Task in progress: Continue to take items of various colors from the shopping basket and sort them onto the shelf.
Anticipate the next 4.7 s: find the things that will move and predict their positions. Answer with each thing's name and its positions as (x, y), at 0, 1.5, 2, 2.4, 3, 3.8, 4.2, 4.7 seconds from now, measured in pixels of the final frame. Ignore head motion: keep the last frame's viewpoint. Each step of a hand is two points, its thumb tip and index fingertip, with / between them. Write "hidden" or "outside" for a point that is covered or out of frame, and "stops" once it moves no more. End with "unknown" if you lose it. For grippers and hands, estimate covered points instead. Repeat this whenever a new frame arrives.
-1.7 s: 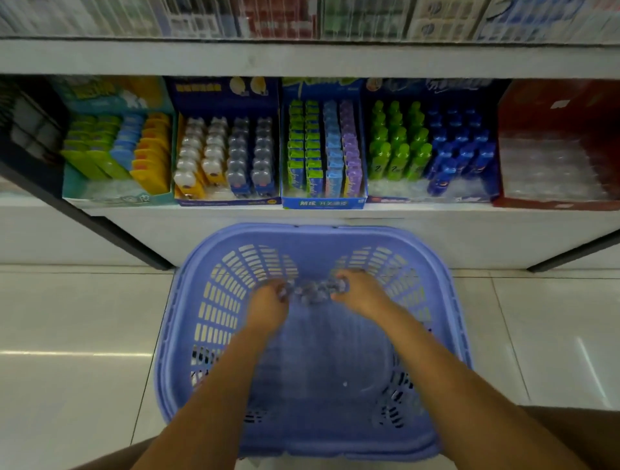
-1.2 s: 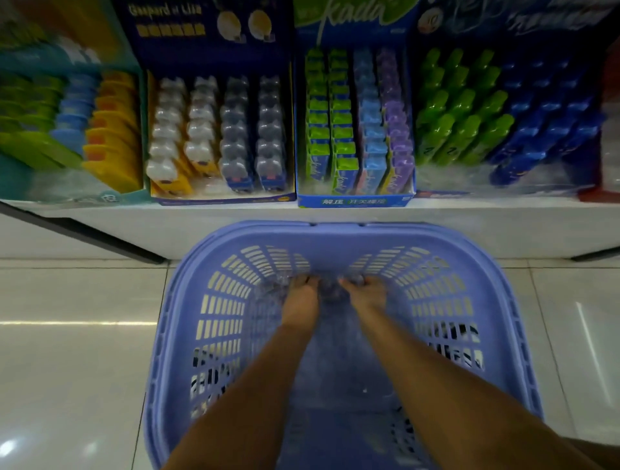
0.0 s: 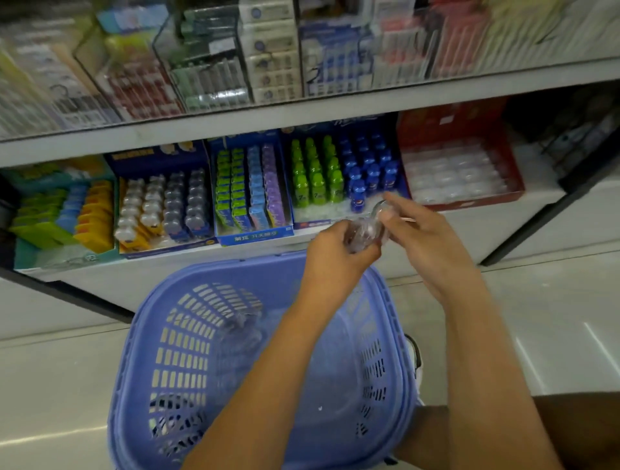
clear plastic correction tape: (378, 218) hidden (412, 146) stops
clear plastic correction tape: (358, 235) (434, 146) stops
clear plastic correction tape: hidden hidden hidden hidden (294, 336) (302, 271) (492, 149) (464, 133)
clear plastic correction tape: hidden hidden hidden hidden (241, 318) (260, 309) (375, 200) (419, 189)
left hand: (379, 240)/(367, 242) (428, 165)/(417, 163) (456, 216)/(439, 179) (430, 218)/(427, 205) (237, 335)/(235, 316) (273, 311)/(273, 308) (383, 209)/(379, 212) (424, 199)/(411, 197)
right hand: (381, 211)/(378, 192) (414, 159)/(424, 145) (428, 131)/(440, 132) (426, 137)/(438, 152) (285, 329)/(308, 320) (303, 262)/(304, 247) (476, 151)/(491, 143) (453, 132)/(461, 125)

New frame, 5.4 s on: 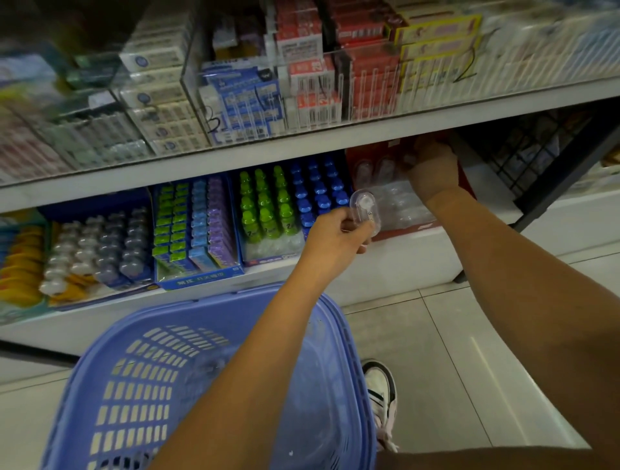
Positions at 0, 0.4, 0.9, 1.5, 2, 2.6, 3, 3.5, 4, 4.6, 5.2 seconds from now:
clear plastic correction tape: (365, 211) (392, 180) (437, 154) (430, 159) (404, 164) (404, 164) (404, 164) hidden hidden hidden hidden
clear plastic correction tape: hidden hidden hidden (227, 372) (227, 372) (223, 375) (226, 325) (413, 172) (427, 166) (421, 175) (423, 175)
clear plastic correction tape: hidden hidden hidden (205, 368) (205, 368) (215, 368) (218, 344) (306, 252) (352, 228) (393, 176) (403, 174)
left hand: (371, 222)/(371, 220) (393, 196)/(388, 199) (414, 232)/(399, 201) (397, 240)/(392, 223) (201, 373)/(203, 360) (207, 371)/(209, 361) (225, 334)/(227, 340) (308, 249)/(291, 239) (357, 228)/(346, 214) (397, 181)/(391, 165) (398, 176)/(395, 159)
right hand: (412, 157)/(418, 152) (381, 182)/(392, 175) (443, 147)/(444, 153) (415, 164)/(427, 155) (236, 369)/(242, 348) (215, 378)/(223, 379) (231, 331)/(220, 324) (402, 184)/(404, 167) (422, 176)/(422, 156) (425, 178)/(420, 162) (425, 173)/(422, 158)

